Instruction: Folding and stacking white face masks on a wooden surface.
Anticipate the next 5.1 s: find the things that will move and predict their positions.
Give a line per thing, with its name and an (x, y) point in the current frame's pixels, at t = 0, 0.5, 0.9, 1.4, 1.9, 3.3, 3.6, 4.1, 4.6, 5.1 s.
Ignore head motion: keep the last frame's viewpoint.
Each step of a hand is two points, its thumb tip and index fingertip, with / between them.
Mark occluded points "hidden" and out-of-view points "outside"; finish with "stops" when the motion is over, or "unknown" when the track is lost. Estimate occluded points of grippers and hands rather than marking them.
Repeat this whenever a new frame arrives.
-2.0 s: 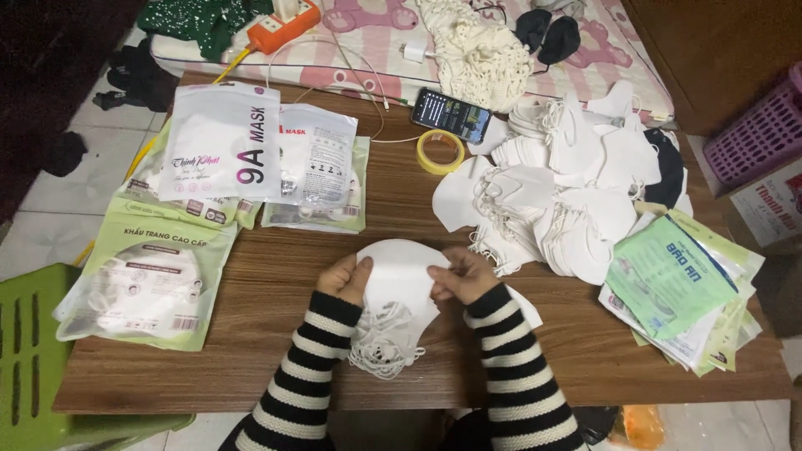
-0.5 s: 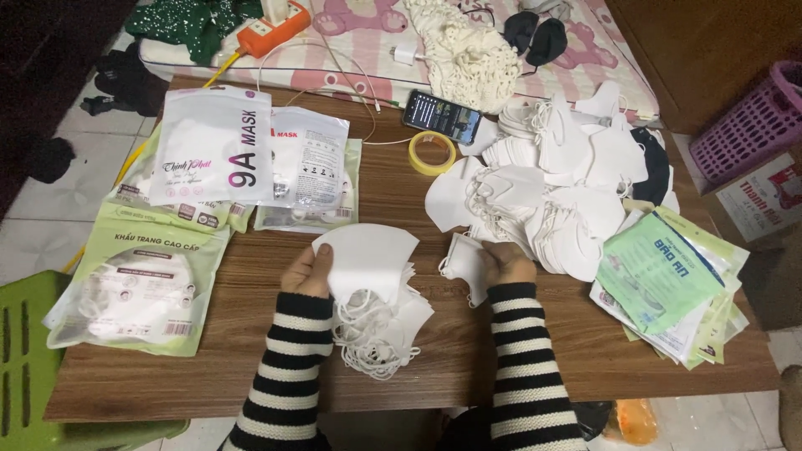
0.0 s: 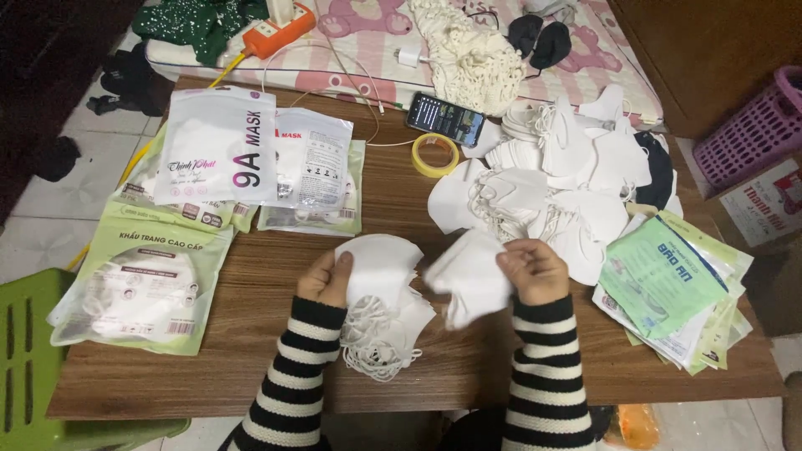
stack of white face masks: (376, 268) (382, 286) (383, 287) (391, 296) (282, 243) (302, 247) (303, 248) (314, 249) (331, 249) (372, 268)
pile of white masks with loops: (383, 335) (383, 335) (383, 335) (383, 335) (383, 335) (383, 335) (383, 335) (392, 337) (434, 341) (491, 274)
white folded face mask: (470, 278) (416, 305) (424, 285) (407, 306) hidden hidden hidden hidden hidden hidden
small bunch of white masks: hidden hidden hidden hidden (363, 271) (430, 284) (427, 276) (466, 270) (466, 270) hidden
left hand: (343, 253)/(356, 251) (385, 281)/(397, 279) (379, 275)/(392, 272) (395, 282)/(402, 280) (292, 239)/(283, 236) (276, 245)/(274, 234) (276, 246)/(275, 232) (281, 245)/(274, 235) (307, 231)/(306, 227) (345, 254)/(345, 246)
right hand: (500, 257)/(507, 248) (432, 278)/(436, 267) (446, 262)/(451, 257) (411, 276)/(416, 270) (369, 318)/(373, 263) (362, 302)/(373, 265) (442, 262)/(442, 241) (372, 330)/(378, 282) (409, 327)/(413, 303) (468, 267)/(478, 241)

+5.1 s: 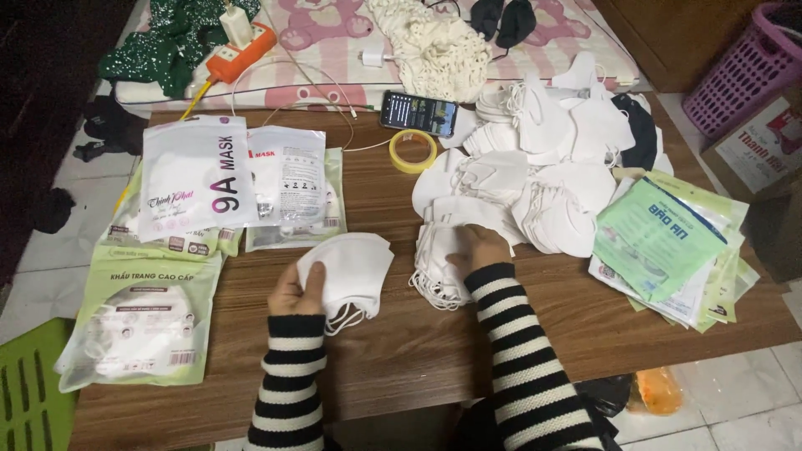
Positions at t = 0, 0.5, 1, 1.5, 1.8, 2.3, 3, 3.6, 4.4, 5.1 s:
stack of white face masks: (347, 273) (361, 280) (379, 298) (383, 296) (379, 293) (373, 285) (385, 300) (374, 290) (371, 288) (386, 303)
white folded face mask: hidden (442, 258) (397, 309) (391, 302) hidden hidden hidden hidden hidden hidden
white folded face mask: hidden hidden hidden hidden hidden (445, 255) (396, 312) hidden hidden hidden
white folded face mask: hidden hidden hidden hidden hidden hidden hidden hidden (444, 258) (397, 312)
left hand: (317, 263)/(318, 255) (336, 268)/(339, 258) (366, 281)/(369, 267) (359, 282)/(360, 262) (348, 279)/(349, 246) (352, 281)/(364, 268) (378, 287)/(379, 282) (356, 276)/(356, 274) (351, 274)/(352, 273) (369, 286)/(370, 283)
right hand: (453, 257)/(460, 230) (453, 243)/(453, 239) (391, 278)/(395, 269) (438, 254)/(438, 243) (455, 266)/(467, 239) (458, 256)/(463, 243) (391, 297)/(394, 287) (458, 265)/(466, 238) (466, 248)/(462, 237) (400, 280)/(397, 271)

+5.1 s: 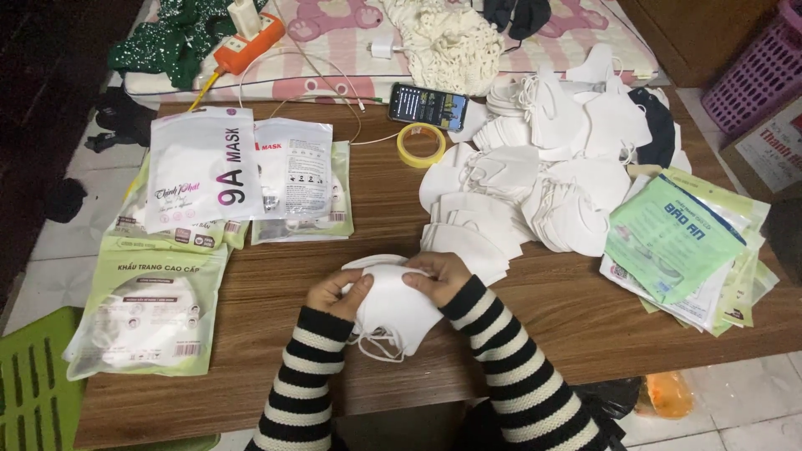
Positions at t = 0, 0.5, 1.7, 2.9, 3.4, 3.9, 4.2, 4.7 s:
stack of white face masks: (388, 298) (379, 287) (386, 294) (376, 284) (375, 284) (369, 284) (381, 293) (381, 291)
white folded face mask: hidden (448, 254) (397, 302) hidden hidden hidden hidden hidden
white folded face mask: hidden hidden hidden hidden (452, 251) (420, 282) (399, 298) hidden
left hand: (372, 282)/(373, 278) (355, 270)/(355, 268) (370, 279)/(369, 274) (355, 269)/(354, 266) (355, 271)/(353, 268) (357, 269)/(354, 267) (369, 275)/(366, 271) (365, 275)/(360, 270)
right hand: (403, 275)/(401, 266) (466, 253)/(475, 227) (403, 270)/(408, 264) (485, 235)/(487, 222) (470, 251)/(476, 235) (421, 277)/(425, 254) (396, 286)/(401, 267) (464, 250)/(474, 227)

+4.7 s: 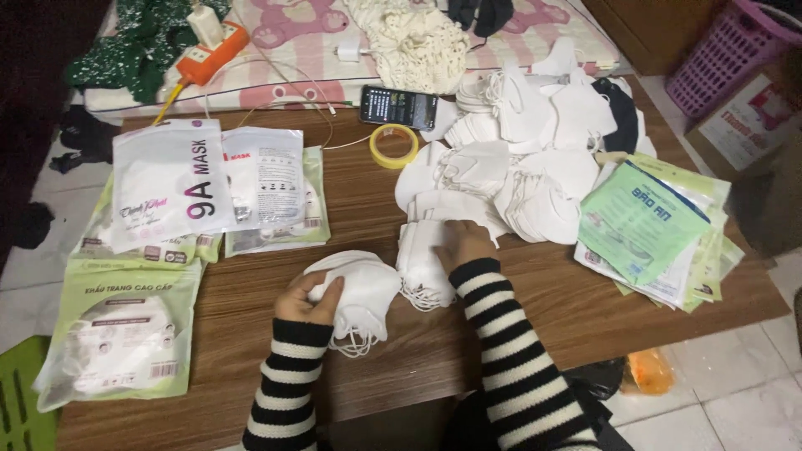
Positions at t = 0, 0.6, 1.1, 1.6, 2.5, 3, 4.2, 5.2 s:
stack of white face masks: (357, 294) (380, 302) (376, 301) (369, 297) (354, 287) (365, 298) (352, 287) (359, 296)
white folded face mask: hidden (439, 234) (385, 300) hidden hidden hidden hidden hidden
white folded face mask: hidden hidden hidden hidden (427, 247) (379, 301) hidden hidden
white folded face mask: hidden hidden hidden hidden hidden hidden (422, 250) (381, 295)
left hand: (340, 279)/(335, 275) (354, 285)/(351, 282) (348, 279)/(348, 280) (347, 285)/(335, 257) (321, 278)/(335, 263) (347, 278)/(345, 274) (323, 269)/(327, 267) (333, 271)/(339, 269)
right hand: (439, 247)/(448, 224) (461, 220)/(463, 216) (387, 279)/(392, 268) (396, 260)/(400, 248) (457, 230)/(456, 224) (384, 278)/(387, 268) (442, 252)/(441, 231) (389, 268)/(390, 254)

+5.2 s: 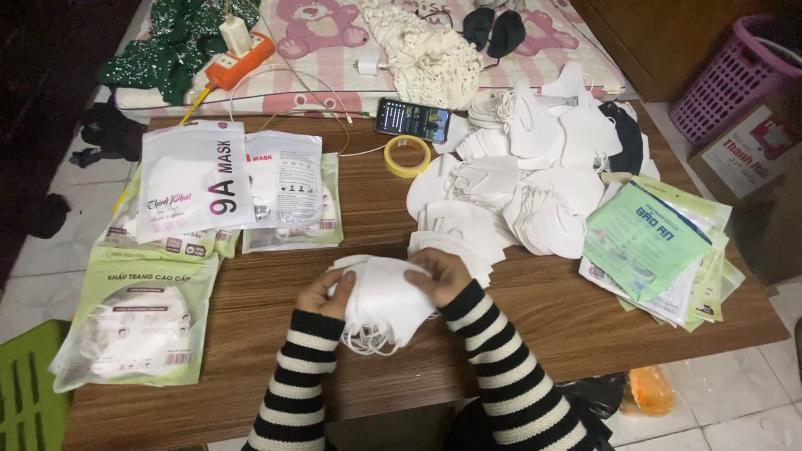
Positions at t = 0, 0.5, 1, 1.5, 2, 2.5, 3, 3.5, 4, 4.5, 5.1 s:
stack of white face masks: (373, 298) (326, 268) (310, 265) (340, 278) (346, 281) (339, 281) (371, 300) (355, 288) (349, 286) (362, 289) (343, 282)
small bunch of white masks: hidden (368, 308) (359, 311) (439, 263) (439, 263) hidden hidden hidden hidden hidden hidden
white folded face mask: hidden hidden hidden hidden hidden (444, 259) (381, 306) hidden hidden hidden hidden
white folded face mask: hidden hidden hidden hidden hidden hidden hidden (436, 259) (417, 269) (369, 294) hidden
left hand: (350, 272)/(355, 271) (287, 259)/(290, 258) (278, 260)/(276, 261) (305, 262)/(306, 259) (313, 263)/(321, 264) (315, 264)/(318, 265) (356, 278)/(354, 275) (328, 269)/(329, 265) (325, 267)/(327, 265) (333, 272)/(329, 268) (316, 269)/(310, 263)
right hand: (404, 273)/(405, 259) (372, 285)/(378, 269) (363, 309)/(376, 295) (466, 260)/(473, 234) (469, 258)/(475, 238) (467, 247)/(469, 242) (390, 286)/(397, 277) (455, 267)/(466, 244) (422, 262)/(431, 250) (414, 264)/(417, 250) (455, 266)/(469, 247)

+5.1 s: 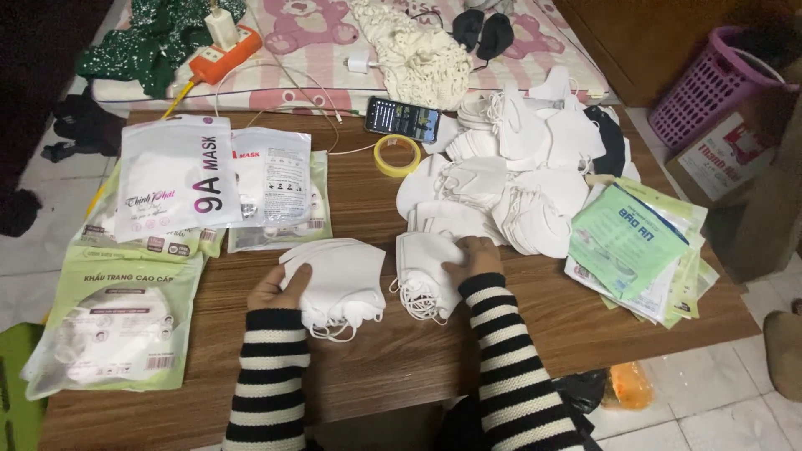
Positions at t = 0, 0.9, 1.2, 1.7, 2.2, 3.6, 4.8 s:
stack of white face masks: (337, 281) (335, 294) (335, 297) (318, 300) (328, 316) (336, 312) (342, 299)
white folded face mask: hidden (427, 259) (395, 266) hidden hidden hidden hidden
left hand: (310, 267)/(303, 262) (311, 276)/(309, 268) (306, 277)/(304, 271) (288, 287)/(277, 277) (278, 283)/(284, 298) (301, 258)/(329, 273) (309, 270)/(328, 275)
right hand: (447, 264)/(460, 246) (454, 255)/(456, 243) (419, 251)/(422, 245) (383, 327)/(364, 262) (350, 329)/(348, 300) (342, 309)/(338, 292) (342, 315)/(348, 299)

